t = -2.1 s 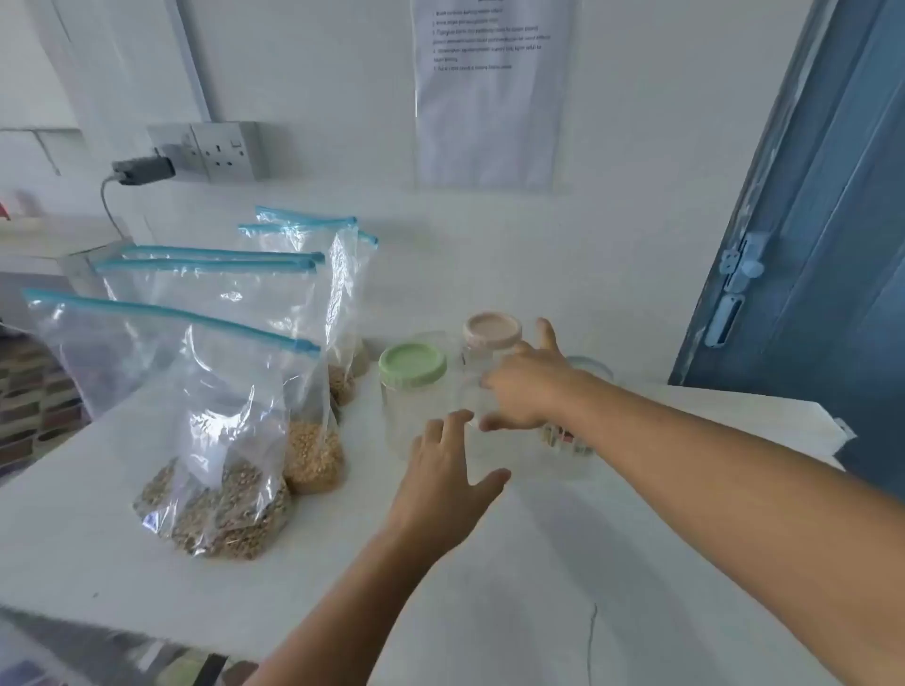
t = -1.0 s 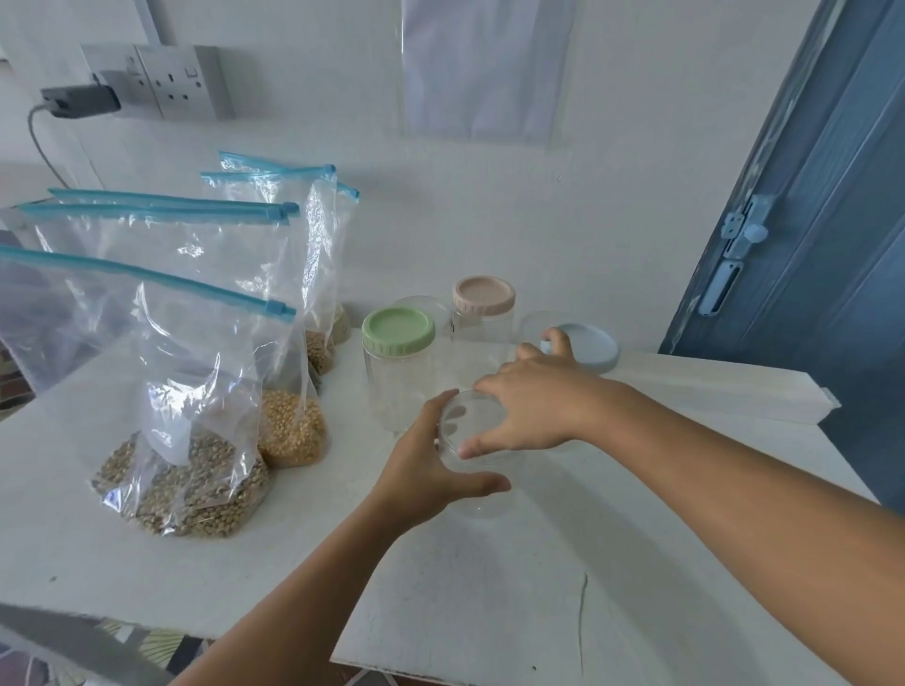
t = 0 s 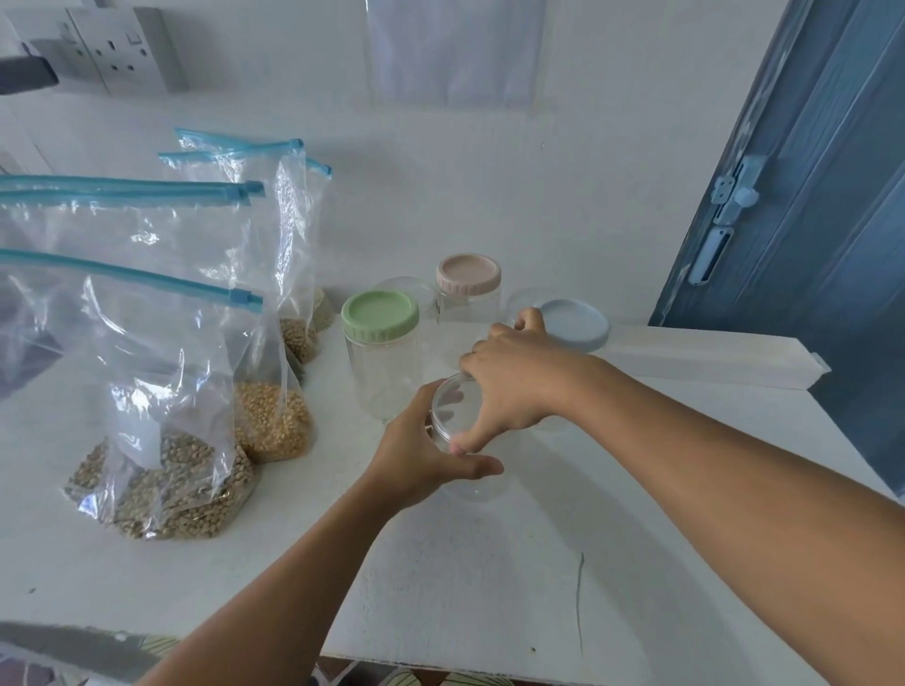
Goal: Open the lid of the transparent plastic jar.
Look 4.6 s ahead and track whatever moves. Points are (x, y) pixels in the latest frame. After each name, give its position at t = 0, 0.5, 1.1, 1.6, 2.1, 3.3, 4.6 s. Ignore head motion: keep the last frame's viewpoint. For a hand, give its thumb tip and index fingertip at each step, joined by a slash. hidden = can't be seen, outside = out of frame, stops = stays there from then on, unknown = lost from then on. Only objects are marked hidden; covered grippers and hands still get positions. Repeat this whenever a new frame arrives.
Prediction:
transparent plastic jar: (474, 453) (474, 450) (475, 451) (475, 453) (474, 453) (457, 461) (414, 470)
clear round jar lid: (470, 409) (471, 407) (472, 409) (473, 411) (473, 411) (546, 485) (530, 493)
left hand: (501, 469)/(463, 381) (503, 469)/(464, 382) (502, 471)/(467, 383) (501, 472)/(464, 382) (500, 470)/(464, 380) (472, 484)/(442, 392) (277, 421)/(305, 340)
right hand: (446, 444)/(486, 392) (438, 432)/(500, 393) (445, 443)/(491, 392) (468, 452)/(468, 388) (465, 456)/(458, 369) (514, 524)/(564, 446) (322, 367)/(321, 322)

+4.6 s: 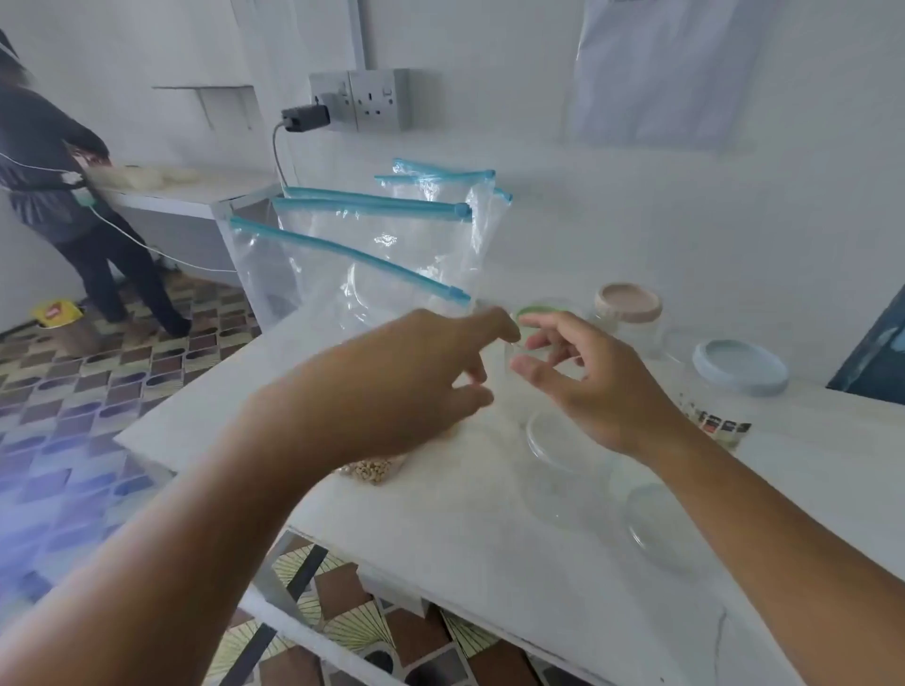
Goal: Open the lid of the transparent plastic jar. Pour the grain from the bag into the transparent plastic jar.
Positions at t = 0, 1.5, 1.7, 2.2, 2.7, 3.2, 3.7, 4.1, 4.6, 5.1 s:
zip bag of pale grain: (353, 318) (361, 364) (364, 365) (349, 369) (347, 370) (337, 351) (362, 337) (384, 345) (422, 315) (410, 307)
left hand: (496, 389)/(524, 331) (354, 259)/(359, 258) (334, 253)/(341, 255) (336, 256)/(343, 258) (332, 296)/(324, 275) (328, 404)/(336, 400) (315, 398)/(346, 404) (332, 395)/(357, 402) (333, 360)/(336, 344) (299, 290)/(295, 273)
right hand: (517, 358)/(517, 322) (485, 321)/(481, 321) (496, 335)/(494, 335) (417, 309)/(393, 317) (392, 307)/(366, 311) (372, 254)/(332, 262) (367, 219)/(326, 225) (418, 211)/(373, 212) (530, 207)/(496, 202) (563, 235)/(541, 222)

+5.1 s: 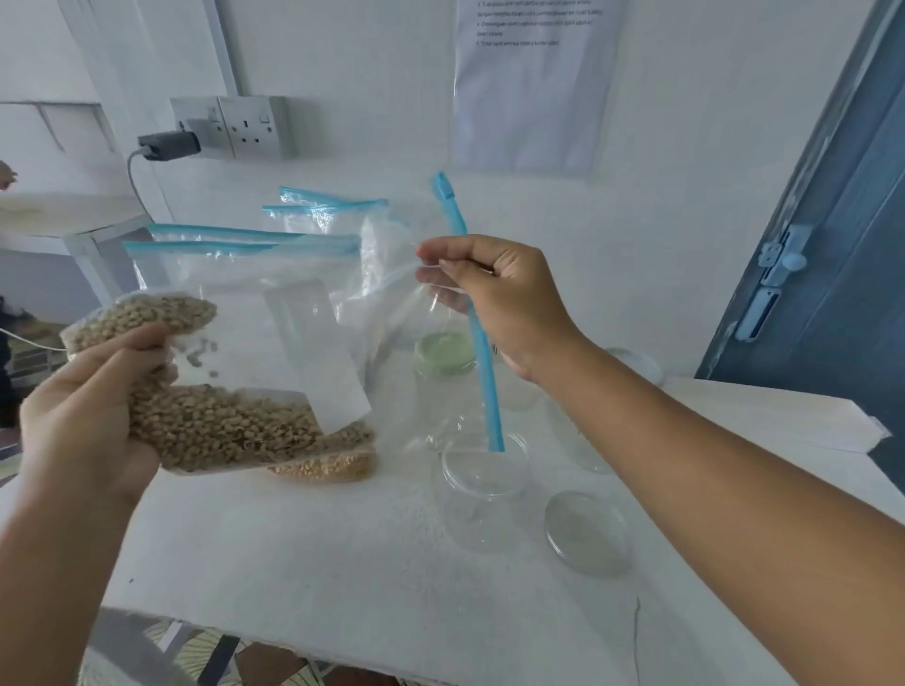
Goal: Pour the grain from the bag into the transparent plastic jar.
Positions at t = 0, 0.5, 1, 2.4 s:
zip bag of pale grain: (297, 354) (321, 365) (302, 351) (342, 339)
left hand: (162, 345)/(157, 326) (199, 348)/(198, 334) (182, 319)/(179, 305) (213, 260)/(203, 252)
right hand: (451, 267)/(426, 256) (474, 307)/(453, 294) (465, 287)/(446, 275) (500, 303)/(480, 293)

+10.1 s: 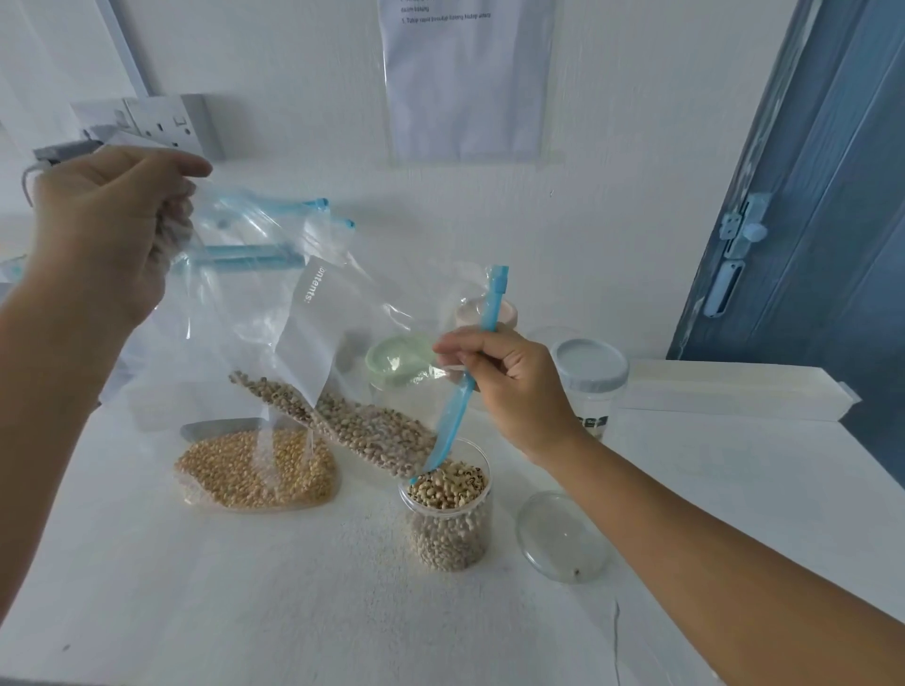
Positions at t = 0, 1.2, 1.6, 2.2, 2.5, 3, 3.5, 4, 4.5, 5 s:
zip bag of pale grain: (325, 339) (337, 342) (340, 350) (358, 360) (364, 371) (379, 346) (385, 322) (390, 315) (395, 313) (396, 310)
left hand: (185, 180)/(194, 165) (221, 178)/(237, 165) (233, 247)/(264, 223) (267, 271)/(306, 283) (287, 301)/(322, 311) (266, 252)/(330, 252) (263, 236)/(338, 221) (270, 235)/(345, 215) (264, 231)/(340, 210) (270, 223)/(350, 200)
right hand: (466, 353)/(439, 350) (461, 383)/(434, 383) (469, 386)/(441, 386) (471, 389)/(444, 387) (472, 391)/(447, 391) (477, 390)/(452, 385) (485, 390)/(460, 388) (493, 390)/(470, 388) (496, 392)/(469, 390) (501, 392)/(475, 387)

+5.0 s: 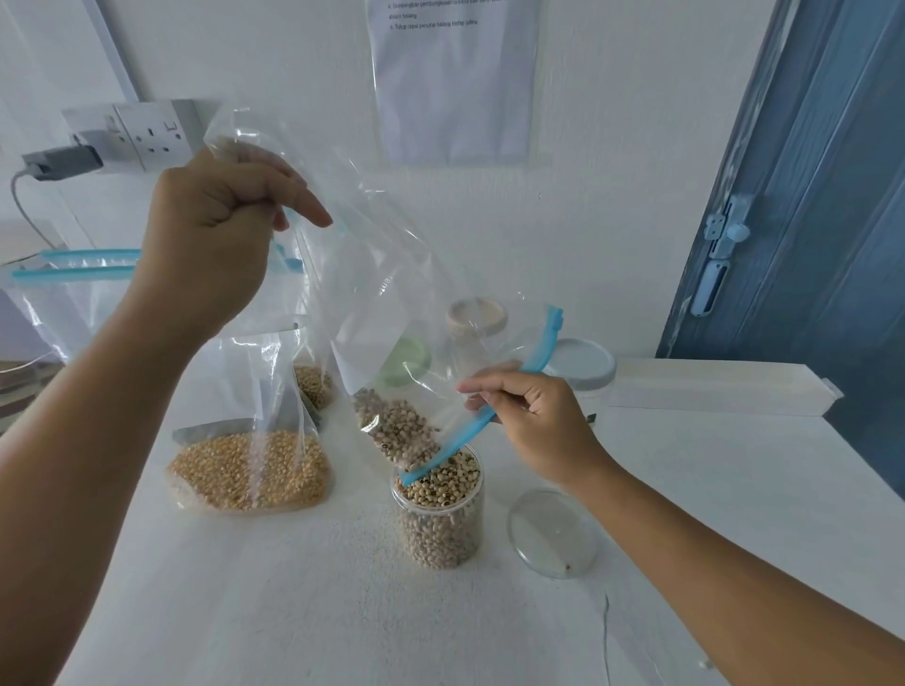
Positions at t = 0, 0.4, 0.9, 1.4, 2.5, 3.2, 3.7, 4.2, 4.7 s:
zip bag of pale grain: (385, 311) (384, 309) (397, 332) (400, 348) (395, 308) (389, 297) (398, 315) (400, 328) (385, 301)
left hand: (259, 227)/(336, 204) (255, 223)/(329, 195) (297, 240)/(347, 249) (315, 300)/(369, 315) (280, 227)/(351, 229) (270, 214)/(335, 207) (297, 233)/(358, 245) (324, 299)/(374, 286) (292, 234)/(356, 235)
right hand: (490, 391)/(465, 387) (488, 393)/(462, 387) (491, 404)/(464, 404) (492, 407)/(466, 405) (493, 396)/(467, 393) (487, 395)/(459, 391) (490, 406)/(463, 404) (494, 408)/(464, 407) (489, 394)/(462, 393)

